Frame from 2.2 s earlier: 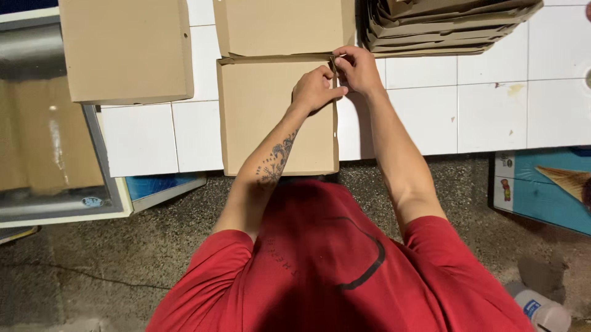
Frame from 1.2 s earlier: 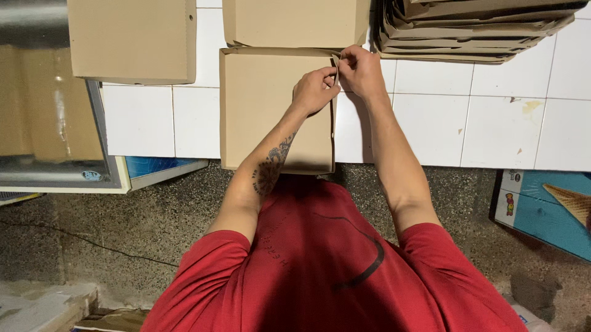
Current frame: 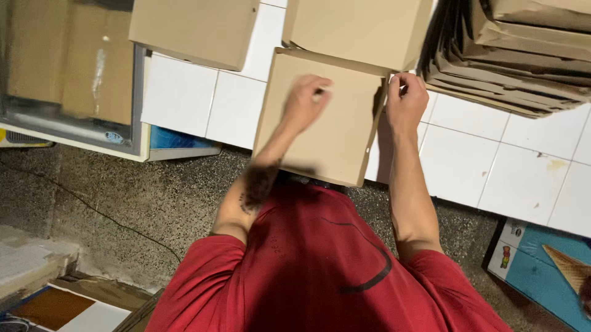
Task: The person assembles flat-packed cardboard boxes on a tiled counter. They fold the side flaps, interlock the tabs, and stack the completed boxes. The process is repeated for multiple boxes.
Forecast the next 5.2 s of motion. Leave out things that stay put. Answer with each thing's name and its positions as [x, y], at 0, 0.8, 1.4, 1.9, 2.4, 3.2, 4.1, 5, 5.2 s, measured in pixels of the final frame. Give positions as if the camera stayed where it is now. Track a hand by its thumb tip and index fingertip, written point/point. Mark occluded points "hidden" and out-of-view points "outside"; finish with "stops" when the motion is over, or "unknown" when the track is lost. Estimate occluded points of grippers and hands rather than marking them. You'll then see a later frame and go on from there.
brown cardboard box tray: [321, 117] [316, 128] [317, 130] [315, 132] [312, 123] [311, 117] [308, 118] [312, 121] [319, 120]
left hand: [327, 95]/[331, 83] [272, 79]/[286, 59] [273, 78]/[286, 56] [271, 78]/[278, 50] [253, 109]/[254, 90] [250, 153]/[250, 144] [244, 155]/[246, 146] [253, 155]/[246, 155] [248, 149]/[245, 144]
right hand: [396, 78]/[394, 79] [293, 68]/[289, 60] [292, 67]/[296, 64] [293, 69]/[291, 63] [304, 88]/[295, 75] [247, 141]/[255, 137] [250, 140]/[255, 140] [352, 186]/[362, 183] [356, 190]/[361, 184]

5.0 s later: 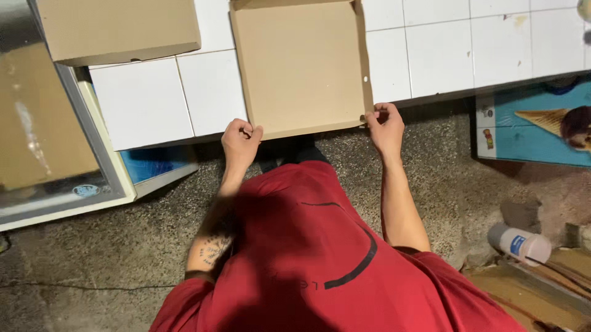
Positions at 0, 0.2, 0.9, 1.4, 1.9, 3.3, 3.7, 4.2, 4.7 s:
brown cardboard box tray: [303, 66] [309, 62] [303, 72] [310, 79] outside outside outside outside outside
left hand: [258, 130]/[250, 132] [248, 126]/[243, 122] [245, 138]/[234, 108] [257, 149]/[246, 119] [242, 59]/[230, 26] [235, 54]/[221, 33] [258, 59]/[240, 6] outside outside
right hand: [367, 114]/[374, 108] [371, 117]/[373, 110] [368, 124]/[368, 117] [379, 123]/[377, 116] [394, 35]/[388, 39] [369, 33]/[373, 33] [468, 34]/[473, 24] outside outside

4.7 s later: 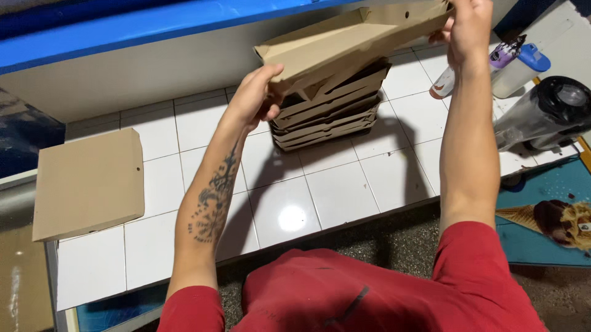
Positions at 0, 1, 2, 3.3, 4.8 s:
brown cardboard box tray: [356, 41] [320, 53] [340, 63] stops
brown cardboard box tray: [356, 55] [324, 70] [331, 74] hidden hidden
brown cardboard box lid: [89, 184] [89, 184] [89, 184] [98, 199] [157, 186]
left hand: [282, 66]/[285, 78] [273, 95]/[259, 64] [219, 181]/[195, 169] [59, 249]/[43, 246] [111, 226]/[105, 222]
right hand: outside [379, 29]/[376, 22] [324, 166]/[323, 172] [165, 250]/[165, 251] [200, 190]/[209, 177]

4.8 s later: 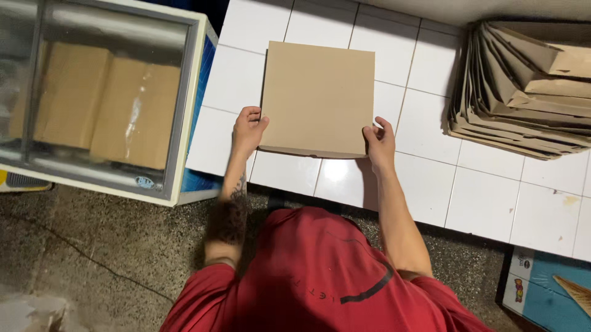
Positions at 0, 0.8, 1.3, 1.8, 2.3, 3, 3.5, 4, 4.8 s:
brown cardboard box lid: [318, 100] [346, 59] [337, 158] [323, 141] [331, 148] [330, 148] [331, 149] [332, 150] [325, 149]
left hand: [266, 119]/[259, 111] [277, 104]/[265, 71] [269, 128]/[275, 116] [272, 124]/[275, 108] [339, 155]/[343, 149] [381, 202]/[368, 197] [378, 205]/[370, 199] [366, 187]/[366, 187] [268, 190]/[269, 176]
right hand: [363, 129]/[375, 119] [382, 127]/[406, 97] [380, 152]/[384, 138] [388, 163]/[391, 151] [386, 196]/[385, 191] [375, 207]/[374, 206] [374, 208]/[375, 205] [386, 218]/[388, 210] [274, 192]/[274, 187]

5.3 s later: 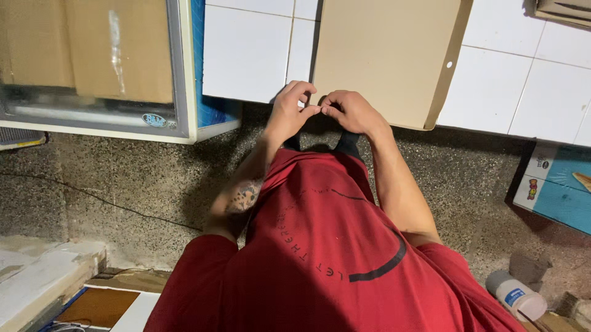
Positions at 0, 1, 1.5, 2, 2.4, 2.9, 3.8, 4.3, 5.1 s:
brown cardboard box lid: [390, 51] [389, 42] [388, 42] [387, 38] [390, 40] [393, 47] [398, 47] [402, 48] [393, 50]
left hand: [317, 108]/[312, 92] [317, 25]/[320, 13] outside outside outside [449, 2]/outside outside outside outside
right hand: [320, 110]/[324, 110] [337, 49]/[335, 51] outside outside outside outside outside outside outside

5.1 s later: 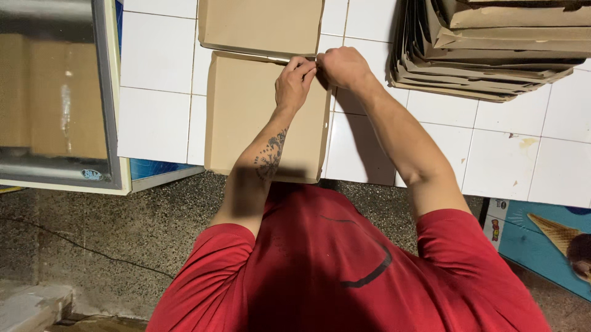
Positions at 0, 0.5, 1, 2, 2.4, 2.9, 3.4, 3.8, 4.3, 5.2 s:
brown cardboard box lid: [269, 117] [269, 117] [268, 115] [268, 116] [267, 117] [267, 116] [266, 116] [265, 118] [255, 123] [246, 120]
left hand: [313, 70]/[315, 66] [315, 72]/[319, 68] [316, 72]/[319, 70] [316, 72]/[318, 71] [314, 71]/[318, 70] [302, 71]/[305, 72] [307, 75]/[309, 67] [262, 79]/[270, 81] [189, 140]/[192, 132] [173, 37]/[170, 19]
right hand: [324, 68]/[327, 67] [334, 69]/[332, 75] [327, 71]/[325, 71] [326, 69]/[329, 71] [327, 67]/[332, 67] [341, 70]/[344, 71] [315, 168]/[320, 162] [313, 168]/[319, 171] [307, 159]/[311, 155] [286, 166]/[288, 164]

